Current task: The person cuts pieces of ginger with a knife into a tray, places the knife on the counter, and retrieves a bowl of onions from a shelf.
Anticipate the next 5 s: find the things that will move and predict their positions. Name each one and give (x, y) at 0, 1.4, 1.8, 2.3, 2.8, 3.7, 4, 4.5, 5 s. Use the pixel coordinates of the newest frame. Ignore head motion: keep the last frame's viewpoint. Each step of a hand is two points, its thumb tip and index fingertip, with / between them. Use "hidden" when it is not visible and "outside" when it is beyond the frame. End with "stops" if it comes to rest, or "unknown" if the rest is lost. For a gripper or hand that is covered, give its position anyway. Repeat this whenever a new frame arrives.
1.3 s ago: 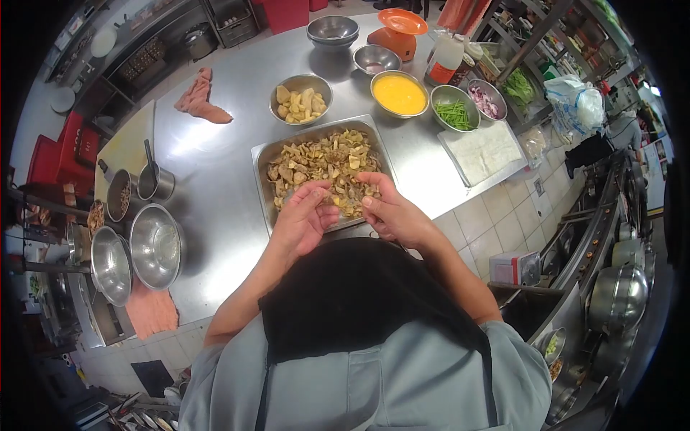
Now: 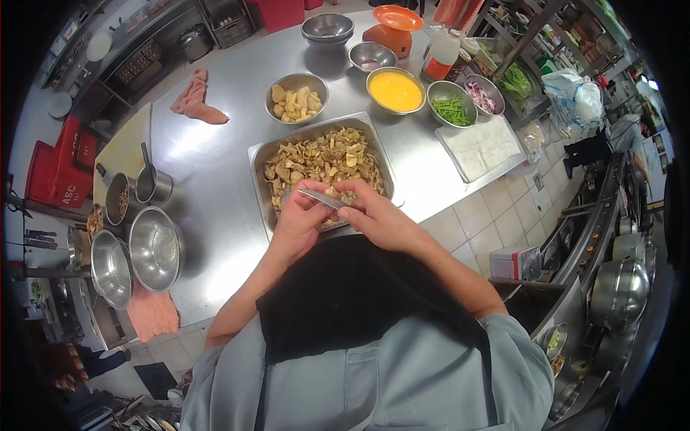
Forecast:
small paring knife: (327, 200) (349, 179) (343, 180) (324, 194) (330, 190) (326, 198) (327, 200) (331, 207) (330, 199)
piece of ginger: (331, 193) (321, 184) (313, 189) (323, 187) (321, 192) (317, 185) (328, 187) (332, 180) (334, 186)
left hand: (328, 202)/(325, 187) (319, 192)/(319, 179) (312, 188)/(309, 178) (321, 197)/(318, 183) (320, 201)/(316, 192) (314, 191)/(317, 172) (317, 192)/(324, 170) (320, 183)/(327, 165) (320, 187)/(330, 172)
right hand: (344, 211)/(339, 189) (362, 197)/(349, 166) (357, 198)/(348, 175) (340, 208)/(330, 187) (346, 206)/(332, 188) (345, 213)/(337, 177) (349, 215)/(339, 178) (350, 216)/(348, 174) (347, 209)/(345, 170)

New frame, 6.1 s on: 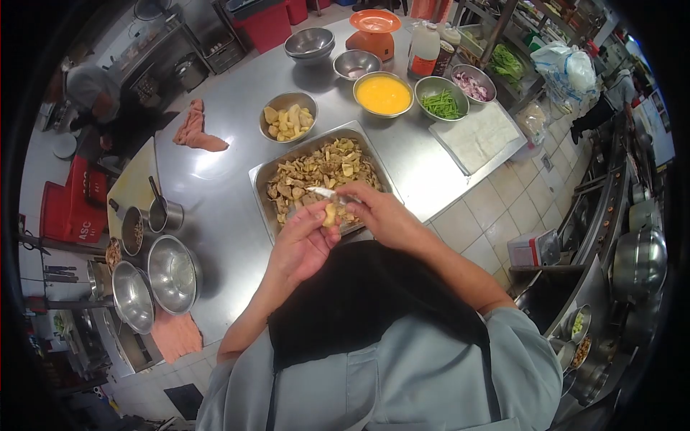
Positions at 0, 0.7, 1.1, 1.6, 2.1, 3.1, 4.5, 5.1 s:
small paring knife: (329, 194) (321, 205) (319, 207) (334, 195) (324, 210) (330, 205) (324, 214) (330, 204)
piece of ginger: (330, 213) (318, 197) (318, 199) (322, 202) (324, 199) (326, 195) (326, 201) (327, 213)
left hand: (320, 214)/(333, 199) (312, 203)/(312, 189) (312, 203)/(305, 194) (312, 204)/(317, 187) (314, 210)/(322, 187) (315, 209)/(322, 188) (316, 213)/(321, 198) (319, 216)/(317, 208)
right hand: (351, 209)/(340, 191) (340, 214)/(333, 192) (337, 217)/(331, 199) (348, 209)/(332, 185) (343, 222)/(331, 192) (347, 217)/(334, 186) (345, 227)/(330, 190) (345, 219)/(333, 199)

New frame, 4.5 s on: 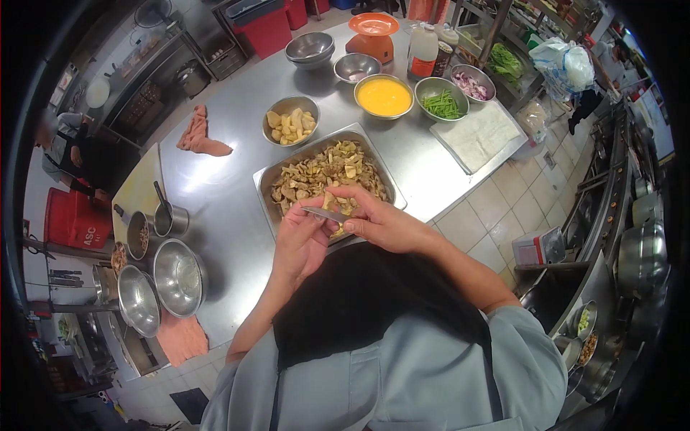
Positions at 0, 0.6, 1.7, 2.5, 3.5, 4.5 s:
small paring knife: (328, 214) (333, 205) (345, 186) (329, 209) (347, 197) (348, 209)
piece of ginger: (329, 201) (330, 213) (322, 196) (323, 195) (328, 205) (309, 194)
left hand: (319, 213)/(324, 198) (322, 216)/(320, 208) (314, 205)/(314, 196) (314, 205)/(316, 193) (320, 210)/(321, 197) (301, 204)/(315, 170)
right hand: (348, 227)/(333, 190) (348, 218)/(336, 199) (359, 205)/(341, 178) (349, 222)/(331, 183) (358, 212)/(344, 176) (376, 226)/(360, 200)

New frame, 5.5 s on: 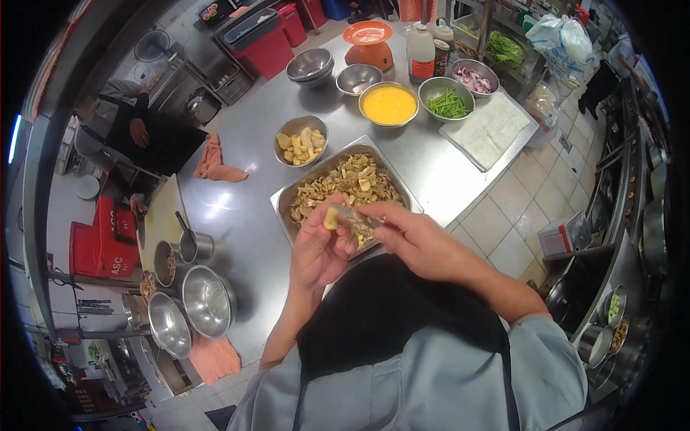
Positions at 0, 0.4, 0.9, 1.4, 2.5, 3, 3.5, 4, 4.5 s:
small paring knife: (358, 218) (351, 232) (365, 208) (347, 222) (346, 220) (347, 205) (345, 213) (355, 206) (335, 211)
piece of ginger: (331, 219) (339, 217) (345, 210) (345, 213) (342, 215) (350, 216) (358, 216) (365, 216) hidden
left hand: (321, 228)/(340, 195) (327, 232)/(343, 196) (342, 223)/(346, 190) (342, 228)/(338, 208) (340, 223)/(336, 217) (334, 222)/(332, 218) (348, 213)/(343, 205) (358, 224)/(358, 222) (352, 232)/(350, 229)
right hand: (380, 235)/(363, 212) (376, 247)/(360, 220) (386, 221)/(375, 193) (371, 234)/(354, 206) (364, 231)/(350, 208) (367, 219)/(350, 194) (368, 222)/(352, 202) (378, 216)/(361, 207) (355, 224)/(355, 224)

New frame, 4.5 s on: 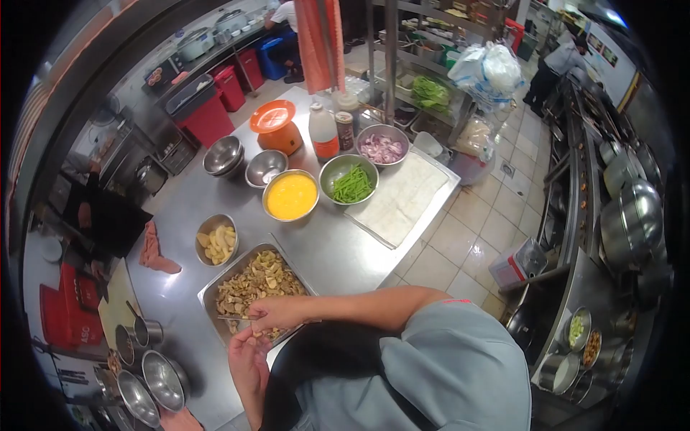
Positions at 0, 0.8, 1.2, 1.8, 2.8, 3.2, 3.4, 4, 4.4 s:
small paring knife: (237, 318) (241, 306) (242, 306) (243, 308) (242, 310) (246, 304) (244, 306) (257, 288) (253, 299)
left hand: (250, 338)/(249, 335) (257, 364)/(256, 363) (260, 362)/(258, 360) (262, 364)/(258, 361) (263, 368)/(258, 366) (264, 373)/(257, 371) (264, 388)/(253, 381) (253, 376)/(255, 378) (257, 369)/(259, 371)
right hand: (254, 329)/(257, 326) (253, 319)/(261, 318) (255, 318)/(261, 317) (258, 322)/(264, 320) (261, 322)/(267, 319) (261, 318)/(261, 308) (260, 321)/(260, 311) (271, 303)/(275, 297) (267, 313)/(271, 306)

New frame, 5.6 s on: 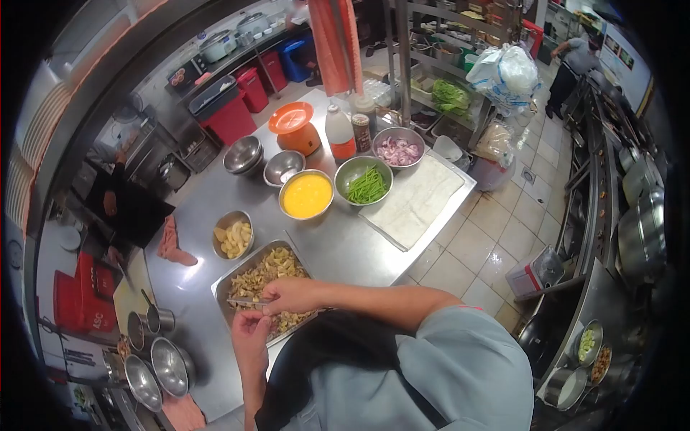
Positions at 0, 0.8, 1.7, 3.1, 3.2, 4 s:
small paring knife: (249, 303) (249, 319) (252, 320) (246, 306) (246, 310) (243, 313)
left hand: (266, 318)/(260, 315) (246, 315)/(243, 304) (248, 322)/(244, 304) (239, 310)/(233, 293) (238, 312)/(232, 298) (231, 315)/(232, 302)
right hand: (268, 312)/(272, 309) (265, 320)/(253, 303) (269, 319)/(247, 304) (265, 311)/(244, 285) (266, 314)/(244, 289) (264, 316)/(240, 290)

